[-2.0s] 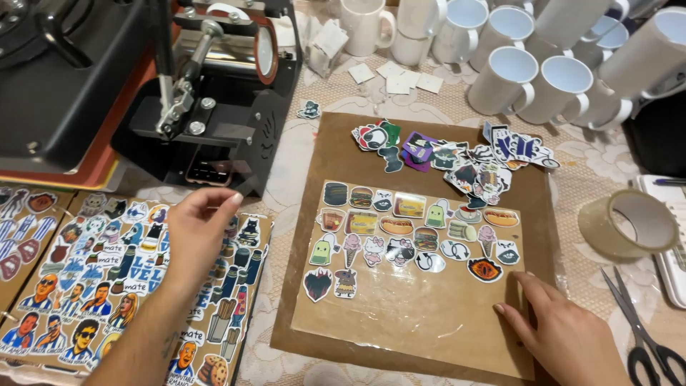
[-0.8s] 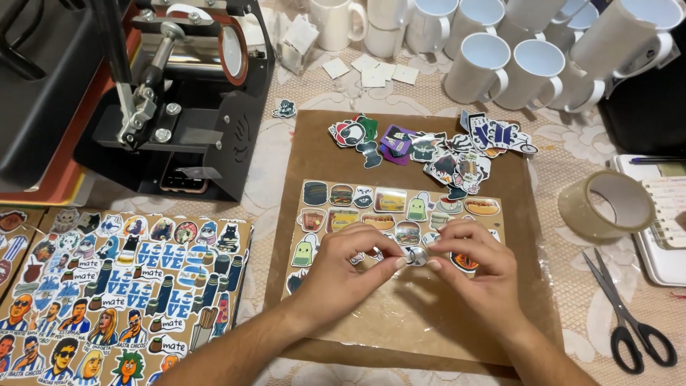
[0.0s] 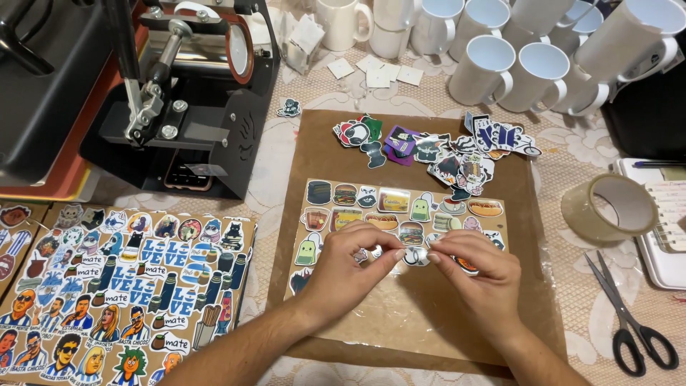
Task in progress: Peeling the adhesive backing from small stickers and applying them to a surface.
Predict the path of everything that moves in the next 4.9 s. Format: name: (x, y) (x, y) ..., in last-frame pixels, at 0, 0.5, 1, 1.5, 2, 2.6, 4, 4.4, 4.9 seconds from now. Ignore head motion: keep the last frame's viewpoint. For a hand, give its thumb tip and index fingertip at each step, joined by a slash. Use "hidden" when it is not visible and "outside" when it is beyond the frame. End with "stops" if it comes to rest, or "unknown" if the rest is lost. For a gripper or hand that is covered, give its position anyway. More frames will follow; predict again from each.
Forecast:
strip of clear tape: (416, 254) (414, 244) (414, 252) (420, 239) (424, 277) (421, 273) (419, 282) stops
left hand: (403, 251)/(404, 250) (391, 243)/(392, 241) (400, 252)/(402, 250) (384, 235)/(385, 220) (399, 291)/(410, 289) (396, 289)/(406, 282) (405, 282)/(406, 270) (385, 248)/(398, 252) (415, 289)/(416, 277)
right hand: (429, 256)/(432, 249) (441, 248)/(439, 244) (427, 256)/(427, 249) (457, 249)/(456, 244) (437, 277)/(431, 274) (440, 281)/(431, 272) (447, 293)/(437, 285) (452, 292)/(451, 287) (431, 293)/(430, 285)

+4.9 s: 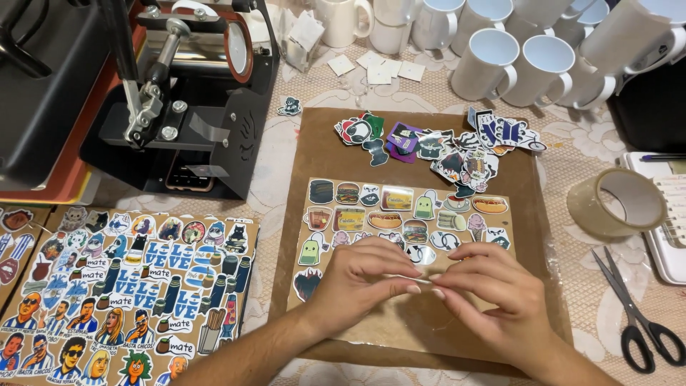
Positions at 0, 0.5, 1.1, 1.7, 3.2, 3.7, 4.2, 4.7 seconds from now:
black-handled scissors: (629, 308) (629, 308) (629, 308) (629, 308) (629, 336) (533, 380) (531, 380) (547, 381)
strip of clear tape: (424, 283) (420, 262) (454, 326) (444, 325) (419, 298) (436, 302) (437, 299) (449, 303)
left hand: (420, 287)/(420, 275) (409, 267)/(413, 258) (441, 327)/(445, 318) (438, 341)/(434, 306) (409, 304)/(411, 292) (425, 312)/(426, 301) (423, 307)/(423, 294) (438, 309)/(437, 297)
right hand: (436, 291)/(435, 283) (570, 277)/(583, 257) (468, 346)/(481, 303) (454, 335)/(455, 323) (641, 371)/(630, 326) (593, 367)/(583, 326) outside/(536, 361) outside/(524, 369)

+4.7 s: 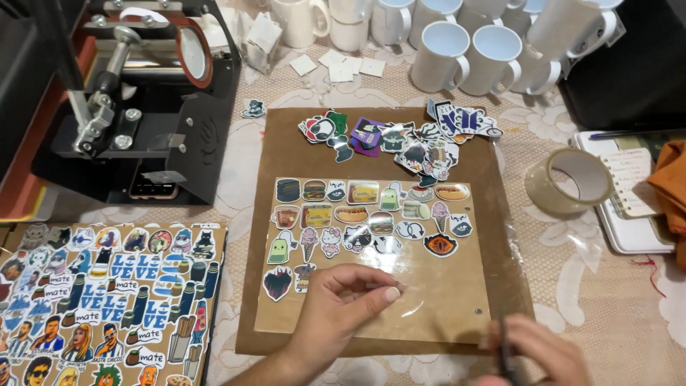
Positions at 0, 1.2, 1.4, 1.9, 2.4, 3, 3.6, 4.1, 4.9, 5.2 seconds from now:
black-handled scissors: (505, 354) (426, 320) (428, 305) (409, 293) (531, 274) (533, 266) stops
strip of clear tape: (407, 287) (406, 291) (399, 292) (373, 247) hidden hidden hidden hidden hidden hidden
cat-with-burger sticker: hidden hidden hidden hidden hidden hidden (437, 155) (432, 166) (346, 330) (347, 329)
left hand: (397, 294)/(397, 283) (394, 296)/(395, 273) (392, 297)/(380, 274) (376, 257)/(368, 242) (317, 300)/(299, 266) (310, 307)/(307, 203) (309, 307)/(298, 213) (288, 267)/(285, 207) (312, 344)/(327, 325) (317, 350)/(339, 335)
right hand: (479, 380)/(488, 346) (395, 347)/(425, 344) (406, 319)/(431, 328) (430, 286)/(432, 295) (528, 309)/(543, 272) (387, 341)/(378, 277) (428, 163)/(426, 146) (434, 159)/(435, 148) (362, 361)/(365, 343) (366, 363)/(364, 348)

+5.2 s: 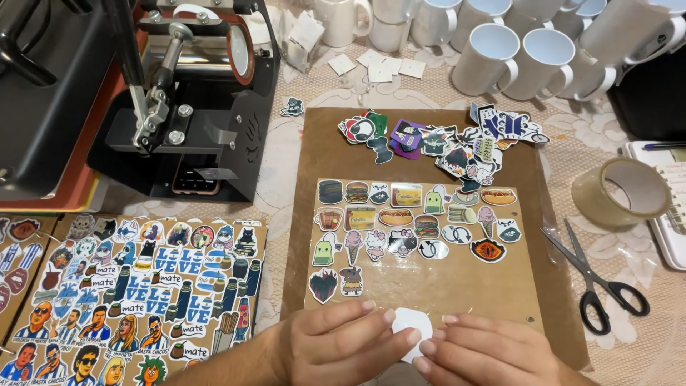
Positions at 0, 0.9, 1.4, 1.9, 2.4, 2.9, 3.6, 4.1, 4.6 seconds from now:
cat-with-burger sticker: (411, 333) (415, 324) (399, 333) (405, 334) (404, 324) (385, 271) (380, 276) stops
left hand: (388, 354)/(408, 340) (382, 317)/(316, 227) (374, 348)/(404, 337) (387, 352)/(383, 346) (378, 339)/(402, 324) (362, 290)/(359, 219) (355, 293)/(359, 224) (355, 293)/(361, 228) (354, 288)/(383, 264)
right hand: (425, 369)/(427, 353) (449, 362)/(429, 343) (424, 365)/(412, 355) (422, 364)/(415, 359) (426, 358)/(420, 345) (397, 265)/(396, 261) (385, 270)/(390, 250) (385, 270)/(389, 254) (385, 269)/(385, 264)

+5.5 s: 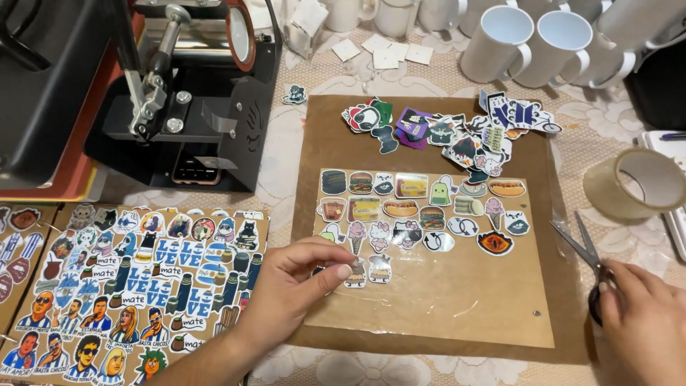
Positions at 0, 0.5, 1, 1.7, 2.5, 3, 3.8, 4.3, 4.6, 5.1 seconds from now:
black-handled scissors: (599, 268) (605, 283) (522, 323) (496, 303) (449, 318) (448, 311) (449, 296) (441, 306) (450, 300) (594, 290)
strip of clear tape: (360, 264) (386, 274) (447, 307) (439, 307) (431, 280) (433, 280) (418, 282) (404, 259) hidden hidden
left hand: (348, 271)/(352, 261) (375, 282)/(382, 272) (432, 308)/(438, 301) (430, 313)/(410, 247) (414, 286)/(414, 279) (420, 282)/(419, 275) (415, 297)/(412, 286) (415, 275)/(417, 262) (415, 289)/(409, 267) (332, 273)/(308, 213)
right hand: (609, 289)/(606, 262) (614, 308)/(620, 269) (464, 350)/(481, 315) (441, 311)/(465, 313) (414, 366)/(436, 339) (415, 359)/(436, 337) (433, 293)/(453, 297) (455, 298)/(448, 294) (450, 314)/(456, 297) (589, 317)/(611, 280)

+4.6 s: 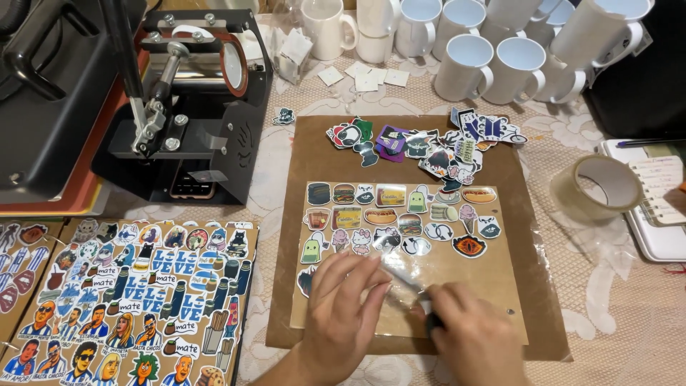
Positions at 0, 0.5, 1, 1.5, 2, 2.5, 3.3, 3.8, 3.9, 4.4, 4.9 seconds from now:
black-handled scissors: (421, 295) (564, 288) hidden hidden hidden (539, 271) stops
dark green and white character sticker: (419, 145) (419, 145) (413, 141) (413, 126) (419, 127) stops
white-backed die-cut sticker: hidden hidden hidden hidden (443, 150) (424, 189) (386, 293) (386, 319) (385, 319) (378, 314) (405, 280)
left hand: (385, 283)/(374, 259) (310, 270)/(287, 215) (323, 230)/(310, 195) (324, 231)/(312, 198) (322, 232)/(312, 198) (324, 236)/(310, 195) (336, 341)/(359, 317) (378, 329)/(341, 291) (376, 328)/(339, 290) (368, 315)/(339, 271) (362, 290)/(301, 216)
right hand: (428, 313)/(432, 296) (564, 315)/(583, 279) (426, 156)/(430, 144) (419, 125)/(423, 121) (441, 155)/(445, 143) (425, 191)/(429, 189) (426, 316)/(408, 297) (414, 316)/(399, 311) (414, 314)/(399, 310) (397, 317)/(394, 307) (424, 274)/(414, 271)

